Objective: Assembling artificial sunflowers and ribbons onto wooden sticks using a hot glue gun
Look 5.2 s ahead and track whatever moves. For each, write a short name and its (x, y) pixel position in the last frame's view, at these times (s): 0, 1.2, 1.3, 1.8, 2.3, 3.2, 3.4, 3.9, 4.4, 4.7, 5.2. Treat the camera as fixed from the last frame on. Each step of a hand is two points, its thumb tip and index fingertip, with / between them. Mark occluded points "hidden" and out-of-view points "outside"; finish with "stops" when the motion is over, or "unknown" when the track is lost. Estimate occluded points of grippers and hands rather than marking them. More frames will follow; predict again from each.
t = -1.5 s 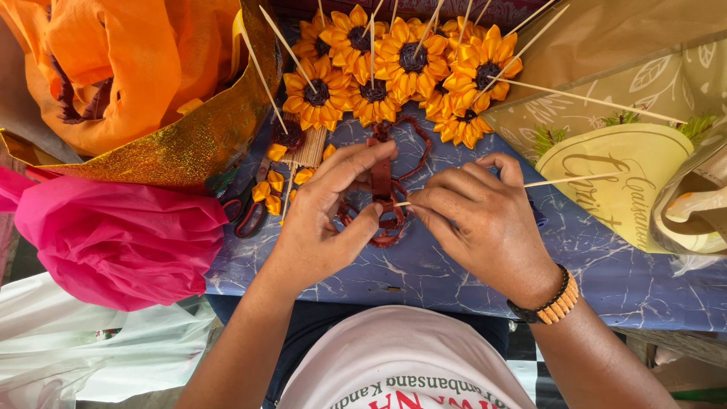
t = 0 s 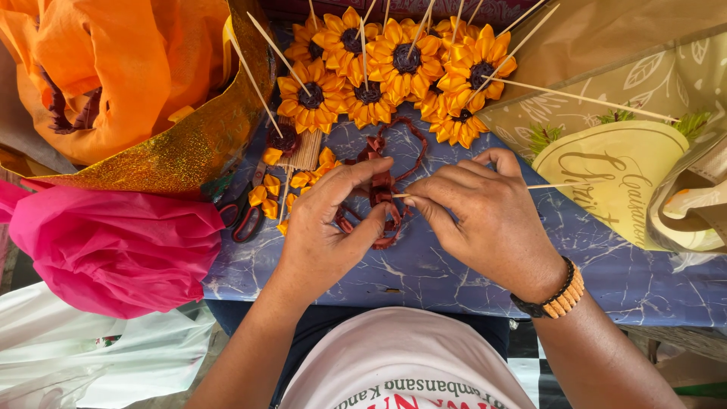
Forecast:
wooden skewer with ribbon end: (500, 190) (515, 182) (526, 180) (559, 177) (546, 176) (586, 147) (595, 143) (639, 152) (648, 149) (619, 142) (608, 134)
long maroon ribbon: (382, 187) (384, 189) (387, 188) (391, 189) (392, 189) (402, 179) (401, 176) (422, 183) (410, 189) (395, 188) (387, 178)
left hand: (385, 205)/(389, 164) (386, 203)/(384, 180) (383, 203)/(380, 181) (371, 202)/(366, 184) (380, 215)/(375, 202) (390, 220)/(374, 181) (398, 251)/(395, 205) (370, 180)/(383, 163) (331, 175)/(341, 168) (339, 200)/(336, 171) (374, 183)/(370, 184)
right hand: (413, 196)/(411, 201) (409, 193)/(410, 195) (411, 193)/(413, 192) (421, 186)/(433, 200) (476, 222)/(479, 221) (491, 172)/(478, 170) (532, 147)/(517, 146) (696, 144)/(659, 155) (689, 140)/(658, 145) (602, 133)/(579, 135) (504, 154)/(490, 159)

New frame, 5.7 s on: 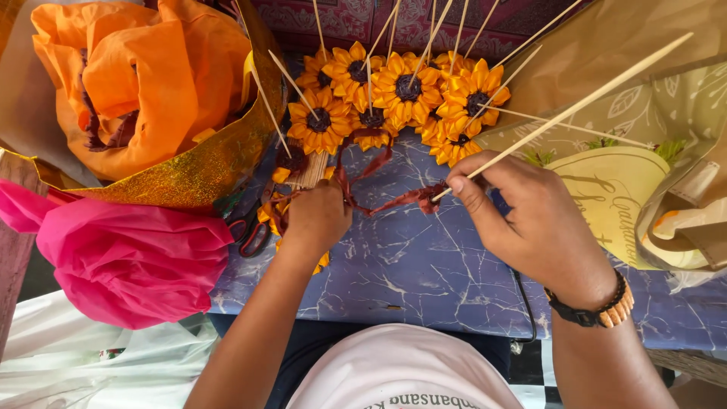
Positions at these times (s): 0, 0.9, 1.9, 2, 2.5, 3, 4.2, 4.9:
wooden skewer with ribbon end: (551, 123) (434, 100) (424, 124) (424, 119) (440, 105) stops
long maroon ribbon: (358, 187) (351, 184) (346, 194) (344, 194) (345, 186) stops
skewer with round maroon flower center: (273, 117) (273, 117) (273, 117) (273, 117) (273, 117) (285, 89) (500, 157) (421, 191)
orange satin petal: hidden hidden hidden hidden hidden hidden (412, 224) (384, 234)
left hand: (347, 203)/(333, 197) (355, 214)/(335, 190) (303, 205)/(310, 194) (301, 206)/(308, 195) (291, 197)/(297, 188) (295, 136)/(291, 140) (417, 231)/(415, 217) (385, 235)/(391, 215)
right hand: (456, 180)/(451, 180) (420, 143)/(417, 138) (400, 147)/(394, 150) (399, 144)/(392, 150) (408, 149)/(408, 147) (432, 234)/(422, 228) (444, 205)/(438, 208) (439, 204)/(434, 199)

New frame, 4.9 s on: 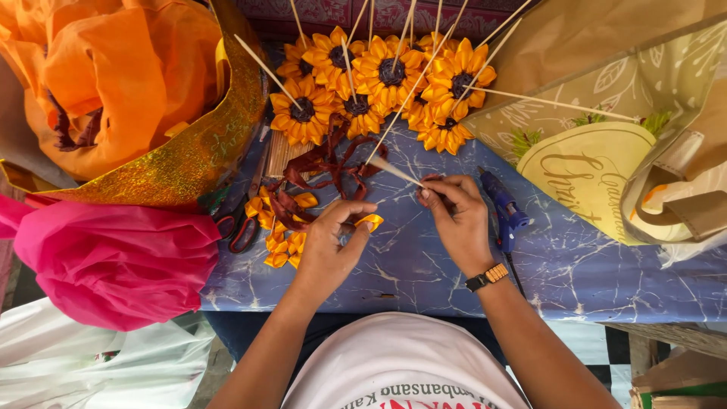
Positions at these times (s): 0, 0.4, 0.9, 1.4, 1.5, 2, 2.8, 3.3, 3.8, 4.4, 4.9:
skewer with round maroon flower center: (407, 177) (417, 193) stops
left hand: (371, 223)/(376, 202) (418, 193)/(420, 188) (416, 198)/(414, 194) (371, 219)/(380, 214) (378, 225)/(387, 220) (410, 226)/(414, 215) (363, 218)/(356, 248) (364, 228)/(366, 225) (359, 230)/(362, 229) (366, 228)/(370, 225) (364, 231)/(368, 226)
right hand: (425, 190)/(421, 184) (420, 204)/(413, 196) (447, 208)/(446, 192) (448, 220)/(437, 211) (449, 219)/(440, 208) (428, 225)/(424, 214) outside/(707, 261) (663, 209)/(679, 219) (697, 190)/(692, 196) (663, 241)/(652, 232) (653, 229)/(660, 213)

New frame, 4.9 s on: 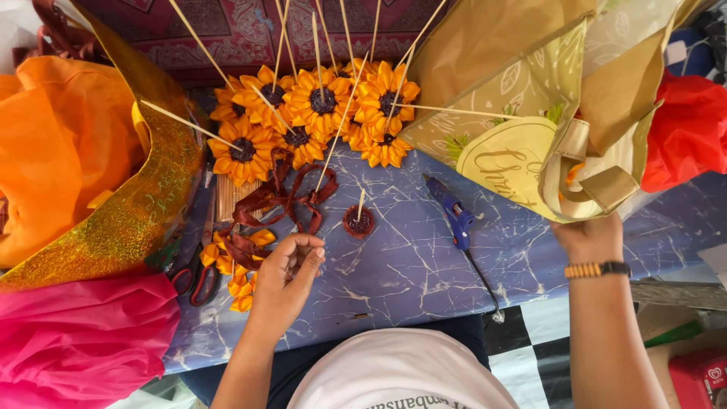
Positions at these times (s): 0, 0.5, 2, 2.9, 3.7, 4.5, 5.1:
long translucent glue stick: hidden (492, 157) (480, 209) (507, 244) (493, 240) (510, 261) (509, 266)
bunch of clear glue sticks: hidden (489, 188) (476, 210) (440, 224) stops
left hand: (319, 251)/(323, 246) (322, 249)/(325, 247) (336, 260)/(342, 254) (455, 220)/(470, 207) (455, 218)/(468, 209) (455, 228)/(475, 199) (297, 279)/(303, 259)
right hand: (584, 197)/(586, 182) (503, 239)/(490, 246) (496, 231)/(502, 224) (525, 261)/(523, 252) (503, 254)/(505, 248) (436, 302)/(438, 299) (471, 238)/(498, 219)

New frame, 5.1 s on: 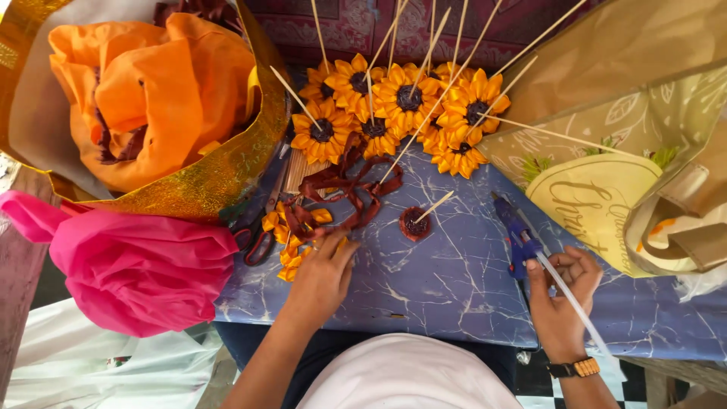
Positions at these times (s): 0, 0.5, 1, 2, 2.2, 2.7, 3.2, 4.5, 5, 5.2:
blue hot glue gun: (517, 235) (517, 233) (515, 227) (474, 216) (493, 224) (456, 261) (450, 261) (503, 227) stops
long translucent glue stick: (574, 303) (563, 304) (570, 305) (517, 317) (580, 323) (597, 348) (588, 347) (559, 294) (568, 301) (568, 301)
orange satin petal: hidden hidden hidden (498, 267) (461, 255) (388, 231) (393, 233) (385, 231) (376, 228) (378, 229)
left hand: (348, 261)/(358, 243) (338, 246)/(345, 231) (330, 249)/(339, 235) (507, 277)/(514, 279) (458, 263)/(468, 255) (393, 237)/(387, 231) (398, 239)/(397, 237) (386, 239)/(387, 224) (376, 238)/(376, 217) (373, 232)/(375, 217)
right hand: (534, 264)/(569, 252) (530, 261)/(541, 264) (505, 230)/(521, 231) (458, 223)/(478, 226) (481, 226)/(496, 238) (447, 265)/(477, 288) (441, 265)/(469, 289) (489, 246)/(521, 242) (440, 224)/(430, 209) (416, 212)/(410, 209)

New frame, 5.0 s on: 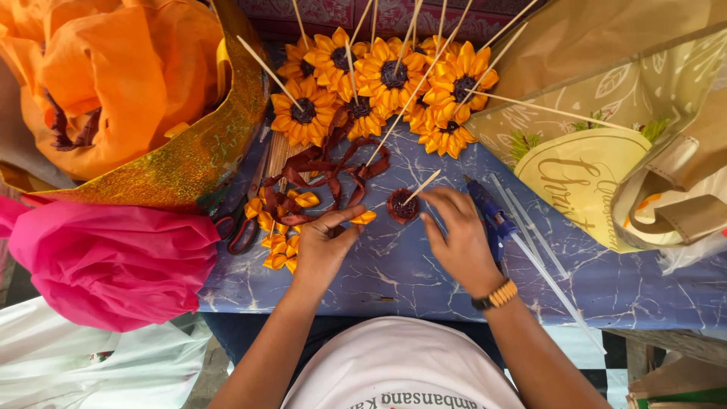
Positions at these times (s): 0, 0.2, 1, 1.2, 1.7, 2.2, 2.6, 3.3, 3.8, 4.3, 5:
skewer with round maroon flower center: (415, 193) (412, 193) (491, 189) (492, 191) (492, 189) (475, 157) (480, 143) (462, 120) (462, 132) (438, 167) (438, 167)
blue hot glue gun: (490, 212) (490, 212) (490, 212) (490, 212) (490, 212) (490, 212) (490, 212) (490, 212) (490, 212) (490, 212) (489, 232)
long translucent glue stick: (554, 286) (554, 286) (554, 286) (554, 286) (554, 286) (554, 286) (554, 286) (554, 286) (554, 286) (554, 286) (590, 324)
orange satin petal: (363, 217) (366, 218) (374, 210) (374, 211) (367, 210) (353, 191) (374, 189) (416, 212) (401, 212) stops
orange satin petal: hidden hidden hidden hidden hidden hidden hidden (302, 246) (343, 215) (363, 206) (389, 209)
left hand: (364, 227)/(363, 206) (360, 221)/(362, 206) (377, 211)/(366, 202) (379, 212)/(368, 204) (381, 207)/(368, 202) (369, 184)/(349, 184) (366, 184)/(357, 179) (309, 258)/(304, 236) (348, 226)/(346, 217) (366, 218)/(366, 203) (390, 217)/(385, 205)
right hand: (428, 211)/(418, 197) (403, 200)/(397, 196) (412, 203)/(406, 202) (414, 202)/(408, 202) (410, 198)/(404, 200) (395, 178)/(390, 178) (407, 174)/(402, 173) (420, 183)/(416, 183) (420, 190)/(416, 181) (479, 255)/(488, 267) (475, 239)/(482, 244)

